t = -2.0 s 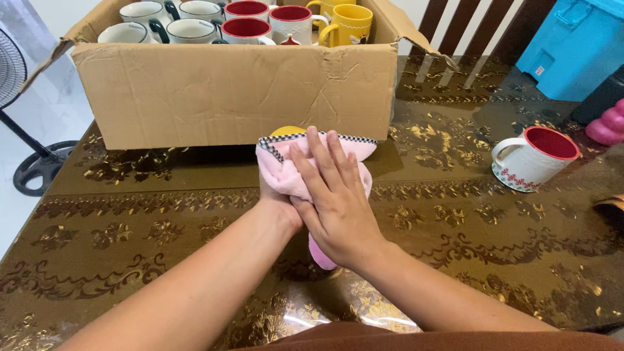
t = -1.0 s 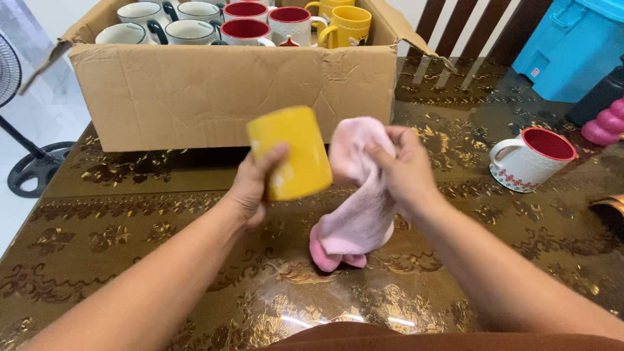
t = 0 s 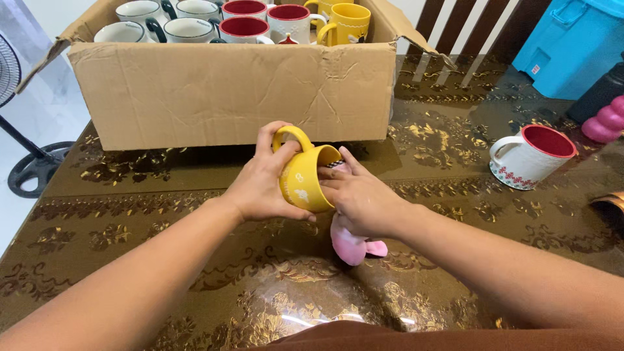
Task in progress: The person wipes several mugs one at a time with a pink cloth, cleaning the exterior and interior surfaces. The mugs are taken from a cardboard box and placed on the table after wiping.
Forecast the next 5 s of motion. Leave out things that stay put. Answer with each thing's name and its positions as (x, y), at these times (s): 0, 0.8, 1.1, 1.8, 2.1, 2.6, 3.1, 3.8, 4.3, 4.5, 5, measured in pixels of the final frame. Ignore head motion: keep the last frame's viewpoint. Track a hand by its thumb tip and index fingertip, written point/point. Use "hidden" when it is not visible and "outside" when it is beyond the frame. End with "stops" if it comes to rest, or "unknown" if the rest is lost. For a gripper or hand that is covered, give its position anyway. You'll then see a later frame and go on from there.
yellow mug: (310, 178) (314, 168) (316, 174) (320, 176) (319, 186) (325, 170) (320, 173) (316, 166) (376, 157) (424, 158) (510, 174)
pink cloth with checkered trim: (349, 226) (349, 236) (354, 236) (349, 249) (357, 243) (351, 249) (356, 249) (385, 240) (380, 246) stops
left hand: (308, 217)/(301, 146) (304, 204)/(306, 137) (303, 207)/(309, 145) (305, 211)/(312, 148) (306, 224)/(319, 156) (311, 199)/(324, 148) (307, 210)/(311, 144) (319, 199)/(297, 141) (377, 190)/(354, 136) (415, 184)/(398, 135) (500, 190)/(483, 156)
right hand: (343, 213)/(312, 192) (335, 205)/(322, 188) (341, 206)/(324, 192) (313, 214)/(303, 196) (344, 219)/(331, 210) (327, 205)/(313, 181) (339, 214)/(318, 199) (380, 202)/(392, 156) (362, 195)/(402, 141) (408, 191)/(452, 141) (503, 200)/(534, 156)

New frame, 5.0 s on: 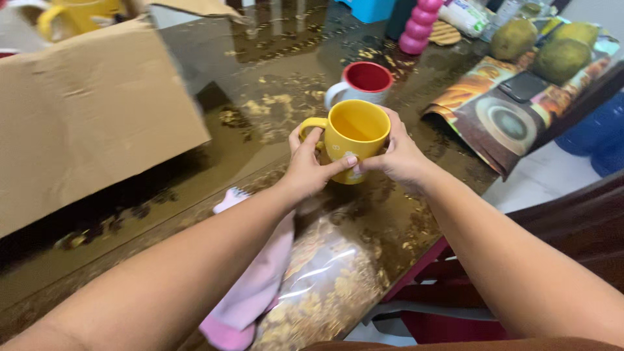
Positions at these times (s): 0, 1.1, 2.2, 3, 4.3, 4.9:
yellow mug: (356, 137) (395, 121) (384, 98) (362, 68) (363, 82) (363, 82)
white mug with red pattern and red interior: (363, 86) (363, 86) (356, 70) (334, 44) (328, 57) (328, 57)
left hand: (352, 160)/(328, 124) (388, 160)/(367, 124) (331, 81)/(331, 76) (313, 56)/(313, 51) (78, 225)/outside (9, 282)/outside
right hand: (359, 169)/(370, 108) (410, 137)/(402, 93) (372, 119)/(407, 83) (354, 88)/(383, 53) (95, 201)/(77, 136) (120, 257)/(103, 186)

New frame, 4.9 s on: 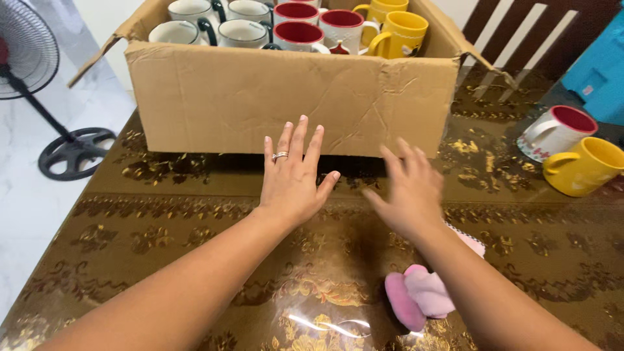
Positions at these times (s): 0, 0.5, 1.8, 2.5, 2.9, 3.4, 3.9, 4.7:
pink cloth with checkered trim: (429, 286) (431, 251) (401, 103) (420, 96) (424, 127) (408, 195) (410, 255) (414, 246)
white mug with green snowflakes and red interior: (298, 38) (298, 38) (301, 56) outside (362, 49) (367, 171) (379, 222) (365, 211)
left hand: (335, 174)/(317, 126) (351, 115)/(335, 68) (317, 67)/(313, 64) (324, 11)/(338, 11) (335, 67)/(352, 64) (345, 184)/(354, 179) (352, 219)/(375, 210) (313, 169)/(315, 203)
right hand: (368, 195)/(386, 149) (428, 205)/(418, 178) (378, 79)/(376, 44) (416, 58)/(403, 25) (430, 73)/(423, 38) (399, 155)/(393, 135) (405, 182)/(370, 189) (437, 187)/(411, 200)

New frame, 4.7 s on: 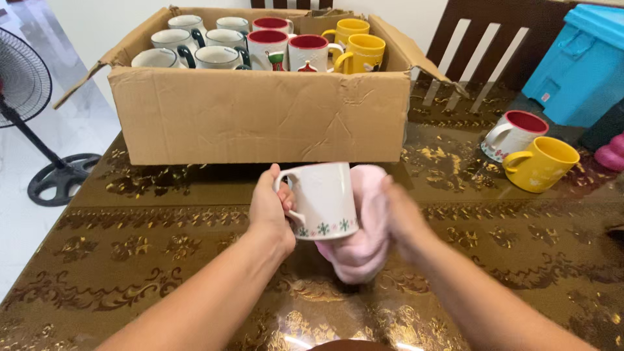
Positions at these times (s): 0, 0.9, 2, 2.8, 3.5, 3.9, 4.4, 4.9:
pink cloth with checkered trim: (365, 229) (370, 242) (370, 230) (370, 231) (394, 237) (419, 234) (426, 232) (429, 229)
white mug with green snowflakes and red interior: (322, 201) (319, 200) (319, 198) (322, 192) (367, 180) (388, 178) (405, 176) (407, 177)
left hand: (274, 165)/(274, 194) (276, 177)/(279, 195) (288, 169)/(289, 187) (293, 161)/(297, 180) (329, 163)/(331, 182) (364, 157)/(363, 176) (377, 157)/(379, 176) (382, 155)/(380, 176)
right hand: (389, 179)/(370, 193) (331, 181)/(334, 149) (326, 189)/(329, 155) (333, 186)/(339, 146) (398, 159)/(405, 148) (409, 175)/(434, 143) (433, 167)/(461, 152) (443, 162)/(461, 145)

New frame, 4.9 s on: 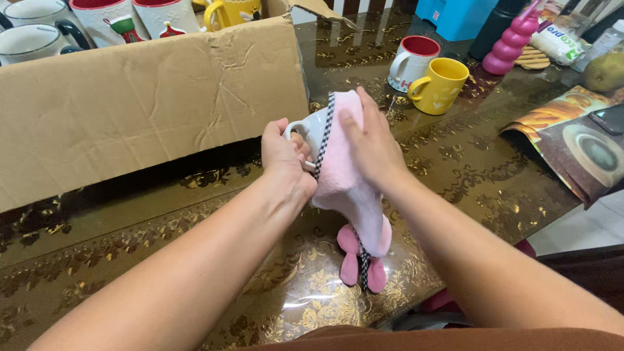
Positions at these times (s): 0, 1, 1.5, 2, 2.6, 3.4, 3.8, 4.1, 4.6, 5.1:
pink cloth with checkered trim: (351, 185) (354, 192) (359, 194) (406, 169) (402, 199) (363, 174) (381, 194) (380, 221) (360, 220) (370, 209)
white mug with green snowflakes and red interior: (315, 137) (312, 144) (329, 141) (343, 153) (351, 155) (317, 162) (332, 157) (343, 157) (346, 153) (332, 153)
left hand: (284, 119)/(285, 145) (285, 122)/(288, 142) (273, 125)/(274, 147) (288, 127)/(289, 146) (296, 128)/(298, 149) (276, 123)/(279, 145) (271, 130)/(272, 154) (278, 133)/(267, 163) (298, 123)/(280, 125) (318, 135)/(298, 138)
right hand: (345, 111)/(362, 85) (320, 142)/(360, 92) (373, 134)/(382, 122) (396, 118)/(412, 105) (382, 123)/(380, 113) (331, 154)/(328, 128) (362, 119)/(353, 114) (370, 131)/(339, 146) (361, 143)/(334, 149) (370, 135)/(341, 143)

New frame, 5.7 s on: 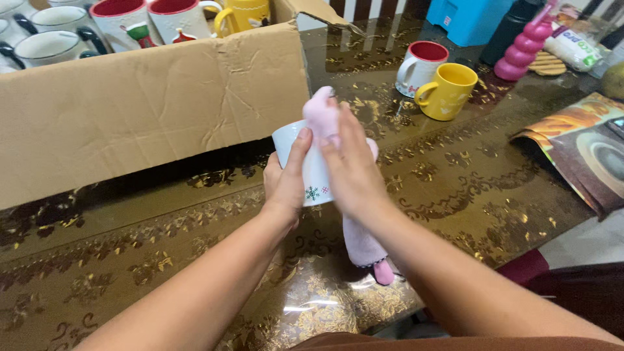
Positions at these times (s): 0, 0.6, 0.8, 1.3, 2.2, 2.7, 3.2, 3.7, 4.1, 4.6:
pink cloth with checkered trim: (356, 195) (323, 210) (261, 200) (272, 218) (272, 223) (259, 219) (289, 216) (306, 231) (276, 148) (239, 177)
white mug with green snowflakes and red interior: (306, 164) (255, 170) (213, 181) (195, 188) (207, 171) (205, 172) (206, 168) (219, 177) (204, 190) (182, 169)
left hand: (304, 135)/(304, 149) (226, 145)/(251, 152) (186, 155)/(218, 164) (157, 168)/(194, 173) (163, 152)/(201, 155) (166, 150)/(208, 156) (127, 152)/(206, 135) (148, 158)/(215, 148) (197, 188)/(182, 141) (209, 211)/(175, 127)
right hand: (328, 137)/(336, 104) (281, 119)/(277, 115) (215, 169)/(215, 125) (214, 146)/(212, 129) (231, 133)/(221, 129) (219, 146)/(213, 117) (251, 128)/(225, 146) (251, 152)/(265, 134) (246, 82)/(243, 74) (252, 225)/(226, 201)

